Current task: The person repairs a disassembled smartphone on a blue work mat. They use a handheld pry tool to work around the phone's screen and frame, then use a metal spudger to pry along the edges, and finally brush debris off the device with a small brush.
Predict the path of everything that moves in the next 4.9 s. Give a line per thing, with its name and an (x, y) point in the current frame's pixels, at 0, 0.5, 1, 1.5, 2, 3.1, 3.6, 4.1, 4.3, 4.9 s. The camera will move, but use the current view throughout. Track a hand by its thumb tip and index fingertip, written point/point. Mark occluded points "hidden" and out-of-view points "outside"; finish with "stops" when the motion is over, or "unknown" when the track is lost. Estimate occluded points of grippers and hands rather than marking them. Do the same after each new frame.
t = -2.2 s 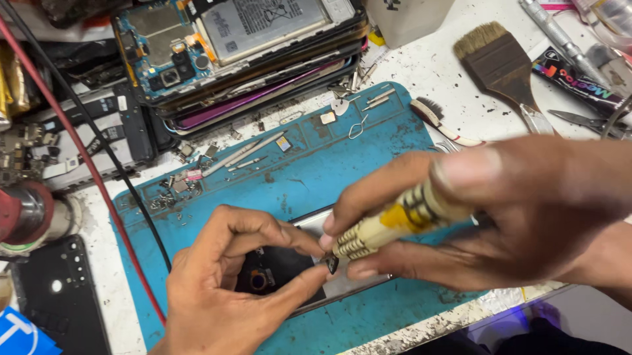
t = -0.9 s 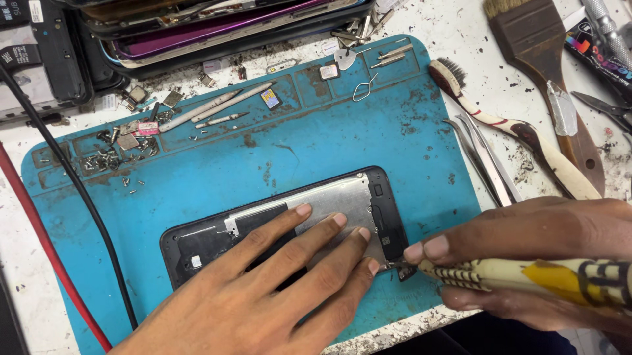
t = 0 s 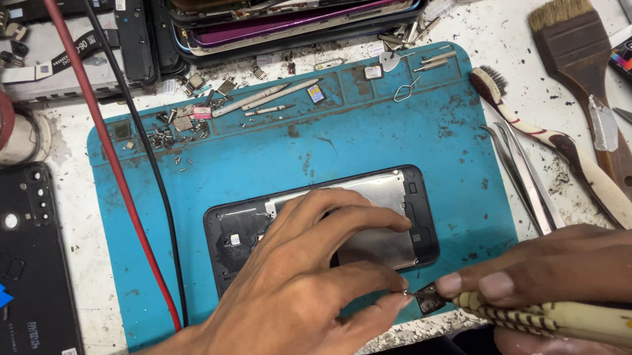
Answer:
cream-handled precision screwdriver: (558, 318) (551, 334) (565, 314) (550, 327) (543, 284) (512, 271) (503, 253) (532, 270) (509, 223) (422, 291)
left hand: (394, 319)/(389, 292) (393, 317)/(394, 288) (402, 326)/(394, 263) (406, 337)/(389, 258) (385, 309)/(383, 244) (172, 185)/(173, 161) (171, 172)/(163, 157) (224, 240)/(209, 220) (241, 292)/(215, 263) (254, 325)/(237, 302)
right hand: (506, 282)/(462, 282) (532, 324)/(487, 290) (480, 272)/(450, 278) (470, 269)/(464, 267) (478, 296)/(495, 238) (481, 305)/(487, 264) (479, 284)/(487, 248) (485, 264)/(477, 228) (476, 267)/(466, 228) (367, 319)/(337, 283)

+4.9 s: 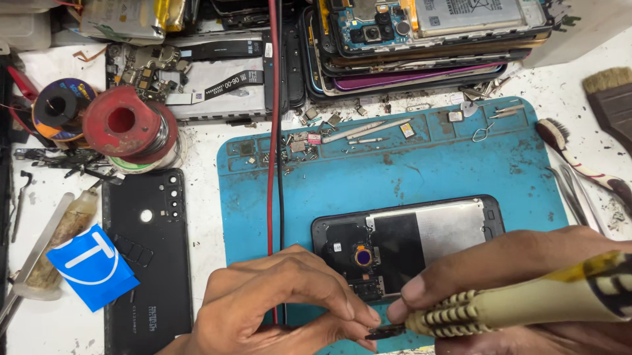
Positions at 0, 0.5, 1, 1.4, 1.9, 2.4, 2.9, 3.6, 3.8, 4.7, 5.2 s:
cream-handled precision screwdriver: (518, 305) (480, 328) (506, 270) (539, 239) (556, 323) (545, 318) (496, 306) (464, 257) (468, 264) (468, 274) (443, 273)
left hand: (356, 326)/(346, 304) (354, 293)/(332, 276) (363, 298)/(337, 250) (348, 317)/(373, 270) (349, 318)/(374, 272) (344, 314)/(366, 270) (347, 335)/(365, 252) (306, 194)/(307, 170) (309, 187)/(304, 170) (312, 284)/(353, 249) (328, 266)/(335, 237)
right hand: (466, 327)/(431, 295) (463, 336)/(402, 287) (432, 271)/(423, 233) (513, 245)/(487, 212) (513, 298)/(472, 280) (509, 318)/(466, 280) (460, 334)/(432, 288) (422, 293)/(409, 243) (414, 288)/(403, 238) (423, 274)/(414, 229) (413, 270)/(403, 223)

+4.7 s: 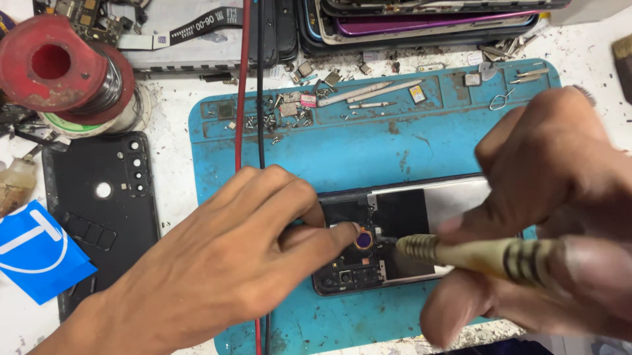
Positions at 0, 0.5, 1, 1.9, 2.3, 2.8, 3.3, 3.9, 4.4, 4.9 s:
cream-handled precision screwdriver: (479, 255) (453, 255) (419, 205) (467, 290) (465, 169) (445, 172) (415, 220) (342, 185) (350, 142) (322, 142)
left hand: (302, 266)/(349, 227) (321, 247)/(330, 214) (325, 256)/(323, 221) (317, 239)/(306, 193) (322, 248)/(300, 150) (305, 263)/(293, 155) (269, 171)/(260, 141) (279, 156)/(261, 139) (271, 154)/(253, 144) (279, 174)/(261, 149)
right hand: (426, 255)/(420, 205) (416, 251)/(409, 199) (416, 251)/(410, 200) (444, 288)/(390, 231) (403, 205)/(395, 151) (394, 206)/(394, 159) (375, 229)/(350, 187) (354, 196)/(333, 117) (326, 211)/(288, 67) (325, 225)/(297, 71)

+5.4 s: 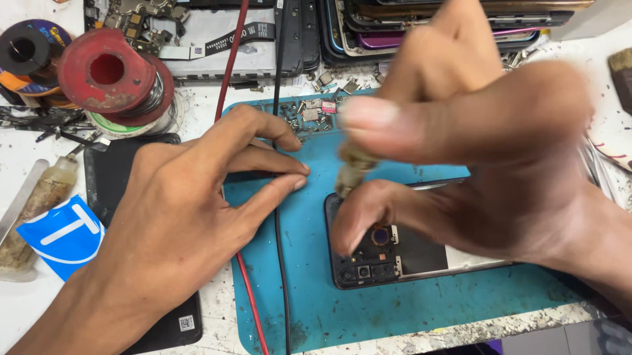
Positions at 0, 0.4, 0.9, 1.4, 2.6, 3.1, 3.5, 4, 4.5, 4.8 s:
cream-handled precision screwdriver: (354, 166) (330, 130) (511, 196) (502, 249) (449, 237) (435, 260) (380, 247) (390, 243) (400, 246) (409, 254)
left hand: (297, 185)/(282, 139) (299, 196)/(278, 159) (349, 254)/(321, 233) (333, 241)/(302, 218) (326, 285)/(340, 180) (290, 173)/(279, 147) (303, 151)/(298, 140) (285, 165)/(286, 155) (311, 173)/(293, 139) (264, 132)/(237, 90)
right hand: (351, 216)/(340, 78) (348, 197)/(343, 49) (449, 239)/(427, 188) (444, 261)/(393, 208) (394, 270)/(379, 238) (418, 291)/(403, 243) (392, 281)/(349, 261) (401, 259)/(384, 248) (384, 253)/(353, 240) (392, 284)/(386, 252)

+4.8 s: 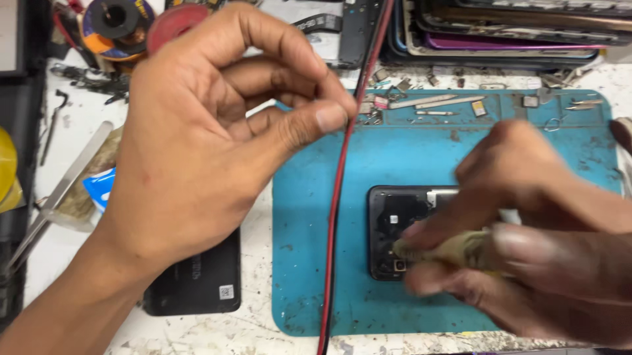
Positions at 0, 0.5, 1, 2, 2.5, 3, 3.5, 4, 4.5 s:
cream-handled precision screwdriver: (459, 250) (411, 210) (566, 198) (548, 247) (536, 228) (524, 218) (512, 182) (479, 269) (471, 303)
left hand: (333, 117)/(313, 74) (317, 87)/(278, 60) (398, 247)/(386, 214) (370, 223)/(375, 200) (364, 220)/(364, 196) (368, 215)/(350, 180) (364, 270)/(368, 182) (355, 263)/(367, 192) (336, 233)/(354, 177)
right hand: (433, 280)/(443, 243) (432, 256)/(437, 170) (505, 224)/(481, 175) (485, 266)/(452, 222) (484, 250)/(443, 201) (464, 219)/(432, 172) (451, 230)/(441, 192) (437, 285)/(420, 258) (436, 315)/(400, 263)

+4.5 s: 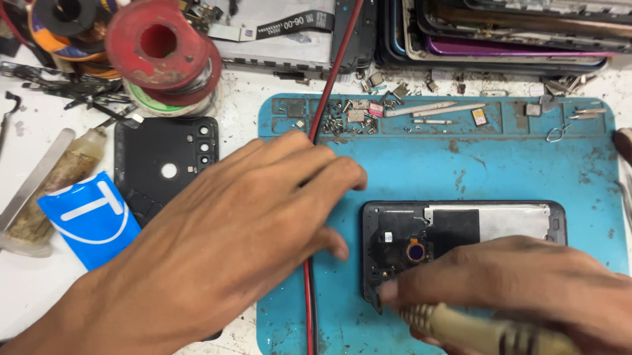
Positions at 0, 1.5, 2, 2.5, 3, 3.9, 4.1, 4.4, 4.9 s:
cream-handled precision screwdriver: (469, 331) hidden hidden hidden (580, 299) (541, 305) (548, 292) (536, 242) (525, 262)
left hand: (326, 251)/(346, 190) (337, 174)/(304, 149) (328, 163)/(302, 131) (333, 173)/(302, 133) (369, 237)/(352, 201) (369, 262)/(358, 233) (371, 265)/(359, 232) (375, 297)/(377, 206) (362, 296)/(375, 210)
right hand: (432, 342)/(394, 285) (442, 308)/(440, 291) (444, 307)/(436, 286) (444, 314)/(428, 287) (490, 301)/(465, 257) (508, 313)/(471, 256) (449, 272)/(415, 231) (469, 269)/(456, 234) (462, 284)/(448, 244)

